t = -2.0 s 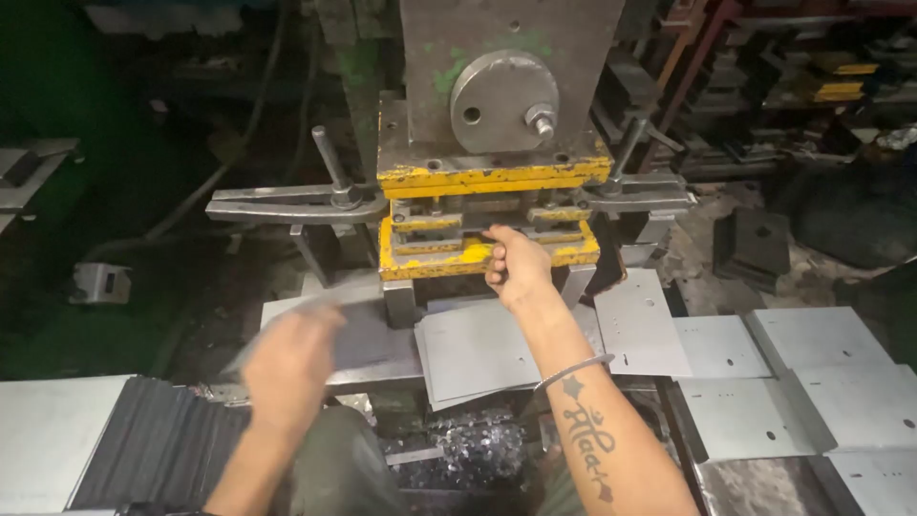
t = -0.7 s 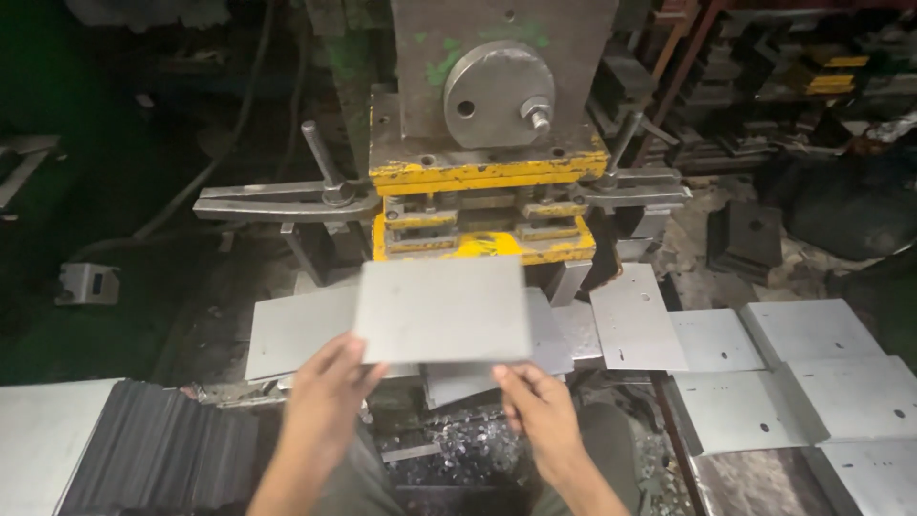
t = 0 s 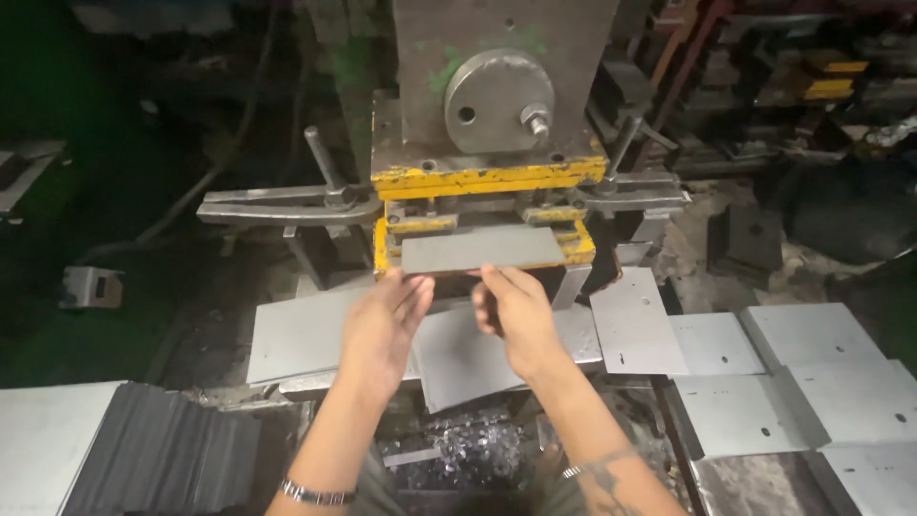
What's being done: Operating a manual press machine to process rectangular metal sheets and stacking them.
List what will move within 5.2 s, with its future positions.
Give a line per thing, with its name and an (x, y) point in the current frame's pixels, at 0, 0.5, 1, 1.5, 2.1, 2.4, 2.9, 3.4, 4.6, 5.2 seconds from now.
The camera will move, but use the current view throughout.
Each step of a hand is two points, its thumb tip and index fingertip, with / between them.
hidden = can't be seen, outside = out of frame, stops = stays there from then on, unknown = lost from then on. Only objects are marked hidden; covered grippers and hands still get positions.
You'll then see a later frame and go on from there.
grey rectangular metal sheet: (481, 249) (478, 220) (484, 217) (485, 217) (493, 251) (492, 340) stops
grey rectangular metal sheet: (312, 334) (312, 334) (312, 334) (326, 330) (323, 332) (323, 334) (333, 340) (479, 266) (486, 217) (490, 219)
left hand: (399, 273)/(412, 273) (376, 314)/(393, 308) (382, 334)/(349, 306) (395, 390)/(363, 331) (395, 396)/(360, 336) (374, 380)/(360, 341) (246, 281)/(279, 291) (405, 286)/(422, 277) (343, 304)/(354, 302) (393, 380)/(381, 344)
right hand: (489, 269)/(475, 279) (480, 227)/(474, 233) (487, 224)/(478, 234) (494, 222)/(489, 224) (497, 276)/(494, 278) (507, 386)/(497, 395) (511, 385)/(499, 404) (486, 310)/(473, 316) (483, 223)/(486, 232) (492, 223)/(489, 227)

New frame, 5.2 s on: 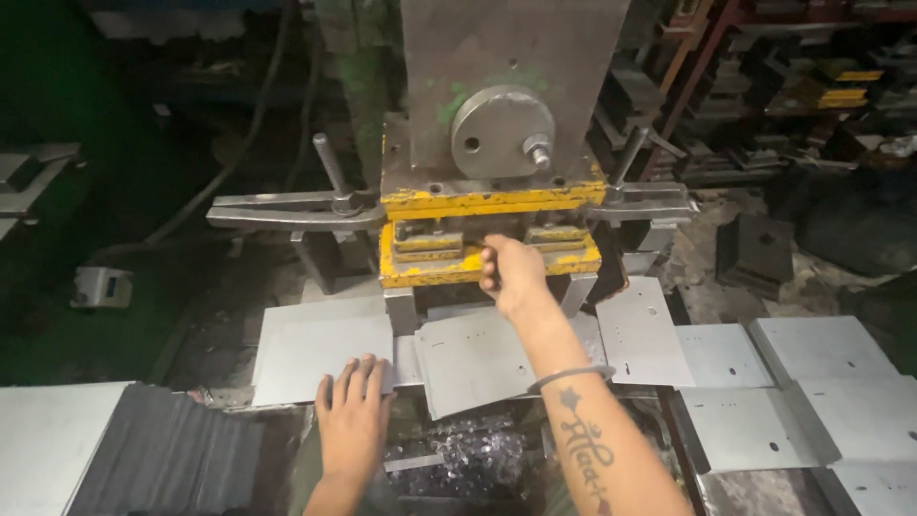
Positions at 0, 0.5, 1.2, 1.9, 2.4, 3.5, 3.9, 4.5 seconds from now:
grey rectangular metal sheet: (489, 232) (499, 310) (491, 333) (482, 356) (482, 356) hidden hidden hidden
grey rectangular metal sheet: (324, 350) (313, 360) (477, 349) (478, 226) (478, 226) (490, 325) (476, 357) (476, 357)
grey rectangular metal sheet: hidden hidden (309, 335) (309, 335) (309, 335) (318, 341) (315, 309) (502, 326)
left hand: (390, 397)/(378, 360) (372, 400)/(362, 364) (374, 318)/(388, 313) (351, 300)/(360, 296) (400, 348)/(359, 311) (399, 393)/(369, 334) (303, 344)/(302, 315) (399, 318)/(415, 319)
right hand: (490, 236)/(488, 240) (510, 358)/(509, 371) (478, 418)/(471, 402) (472, 238)/(473, 239) (479, 233)/(481, 244) (502, 382)/(504, 392) (498, 394)/(491, 418) (476, 396)/(469, 376)

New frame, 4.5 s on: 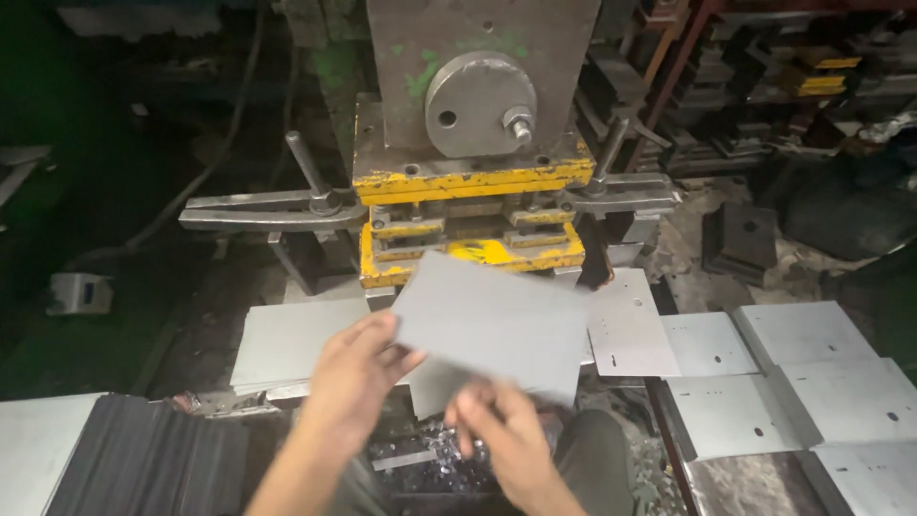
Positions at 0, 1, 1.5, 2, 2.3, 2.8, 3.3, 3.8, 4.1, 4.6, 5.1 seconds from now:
grey rectangular metal sheet: (490, 327) (465, 226) (471, 227) (469, 241) (483, 319) (466, 351) stops
grey rectangular metal sheet: (301, 341) (301, 341) (301, 341) (301, 341) (301, 355) (293, 337) (480, 274) (463, 227) (459, 229) (465, 227) (462, 218)
left hand: (388, 320)/(404, 320) (370, 330)/(342, 309) (397, 389)/(354, 326) (392, 389)/(351, 328) (373, 393)/(355, 350) (197, 288)/(212, 289) (405, 301)/(415, 295) (325, 304)/(337, 293) (336, 321)/(326, 315) (379, 390)/(334, 337) (353, 384)/(343, 341)
right hand: (467, 397)/(460, 377) (460, 237)/(457, 243) (467, 235)/(465, 244) (483, 244)/(478, 252) (503, 367)/(508, 385) (492, 386)/(483, 412) (473, 307)/(464, 313) (449, 239)/(455, 245) (453, 242)/(451, 241) (457, 235)/(457, 244) (465, 224)/(462, 226)

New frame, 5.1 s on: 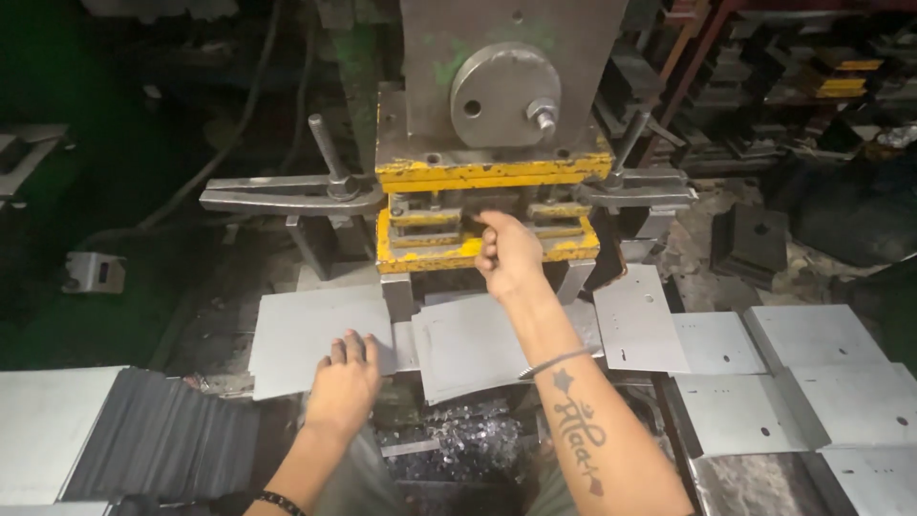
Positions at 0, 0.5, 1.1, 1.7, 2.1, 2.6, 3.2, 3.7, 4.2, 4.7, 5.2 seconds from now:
grey rectangular metal sheet: (486, 216) (500, 324) (489, 340) (489, 340) (489, 340) (489, 340) (489, 340) (489, 340) (489, 340) hidden hidden
grey rectangular metal sheet: (322, 344) (306, 292) (311, 346) (348, 272) (499, 260) (491, 219) (490, 222) (491, 220) (497, 297) (492, 342) (492, 342)
grey rectangular metal sheet: hidden hidden hidden (313, 351) (313, 351) (313, 351) (313, 351) (313, 351) (313, 349) (319, 311) (508, 273)
left hand: (369, 377)/(361, 334) (284, 301)/(287, 283) (247, 376)/(268, 381) (272, 329)/(279, 331) (432, 291)/(445, 296) (368, 299)/(380, 292) (399, 357)/(345, 319) (412, 382)/(347, 318) (386, 384)/(356, 322) (301, 288)/(294, 269) (423, 288)/(428, 285)
right hand: (485, 222)/(482, 224) (512, 363)/(508, 377) (522, 390)/(511, 412) (498, 387)/(482, 403) (498, 294)/(489, 305) (483, 228)/(483, 232) (488, 226)/(484, 233) (496, 225)/(491, 227) (508, 353)/(494, 351) (497, 370)/(481, 377) (493, 327)/(479, 324)

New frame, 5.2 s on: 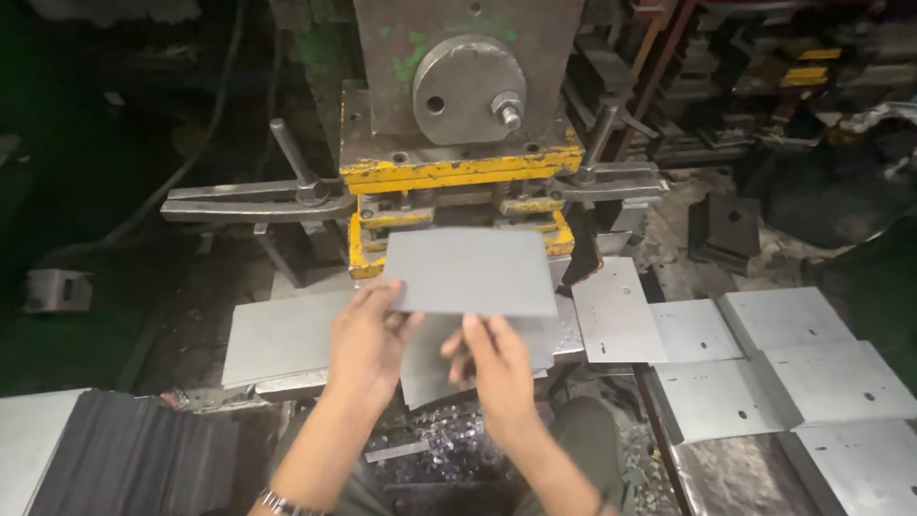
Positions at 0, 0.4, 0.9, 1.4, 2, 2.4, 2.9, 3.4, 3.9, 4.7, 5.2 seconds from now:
grey rectangular metal sheet: (470, 271) (464, 217) (455, 216) (459, 219) (449, 226) (478, 329) (467, 344) (467, 344) (467, 344) (467, 344) hidden
grey rectangular metal sheet: (288, 338) (288, 338) (288, 338) (288, 338) (295, 368) (293, 352) (457, 295) (467, 221) (462, 216) (458, 214) (470, 324)
grey rectangular metal sheet: hidden hidden hidden hidden hidden (293, 329) (293, 329) (293, 329) (293, 329) (288, 359) (259, 293)
left hand: (394, 285)/(400, 281) (356, 279)/(373, 273) (306, 297)/(316, 295) (380, 383)/(334, 325) (355, 396)/(342, 344) (316, 376)/(327, 339) (366, 284)/(375, 286) (388, 288)/(406, 286) (317, 301)/(318, 298) (365, 387)/(347, 361) (136, 290)/(160, 277)
right hand: (467, 323)/(453, 320) (451, 220)/(445, 221) (458, 218)/(452, 225) (457, 223)/(451, 229) (463, 230)/(466, 236) (490, 369)/(486, 381) (449, 374)/(442, 363) (447, 228)/(443, 232) (453, 225)/(450, 233) (463, 216)/(466, 221) (481, 367)/(482, 376)

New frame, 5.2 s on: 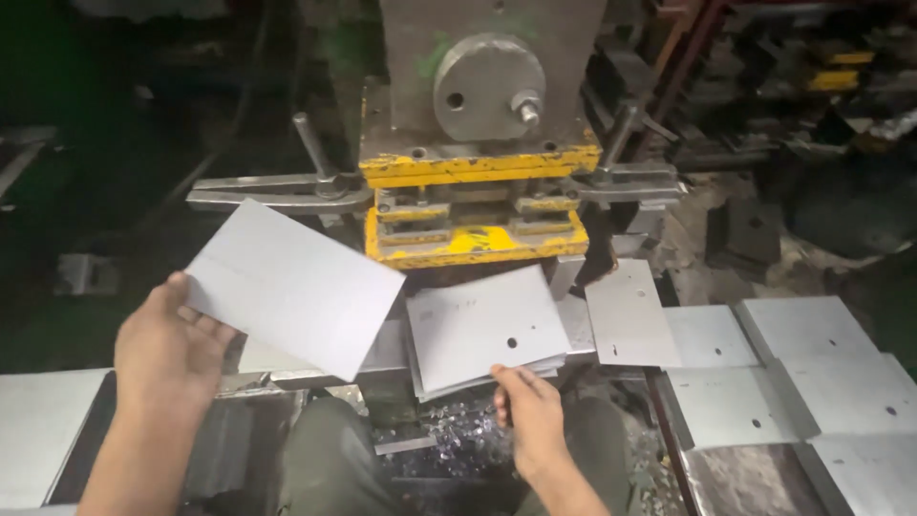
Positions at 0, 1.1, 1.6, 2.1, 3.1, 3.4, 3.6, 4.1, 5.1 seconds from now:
grey rectangular metal sheet: (292, 288) (478, 219) (476, 216) (482, 214) (481, 211) (481, 216) (479, 256) (476, 358) (476, 358)
grey rectangular metal sheet: hidden (309, 332) (309, 332) (309, 332) (313, 354) (311, 361) (275, 340) (481, 298) (476, 222)
left hand: (175, 284)/(196, 273) (337, 283)/(348, 282) (311, 283)/(321, 278) (401, 374)/(365, 320) (230, 337)/(247, 352) (225, 351)/(242, 363) (178, 358)/(196, 361) (398, 308)/(419, 307) (346, 305)/(327, 293)
right hand: (497, 371)/(498, 381) (465, 232)/(460, 243) (479, 223)/(467, 240) (486, 224)/(471, 240) (486, 211)/(476, 214) (489, 218)/(480, 221) (494, 291)/(483, 297) (506, 363)/(494, 372) (472, 225)/(471, 235)

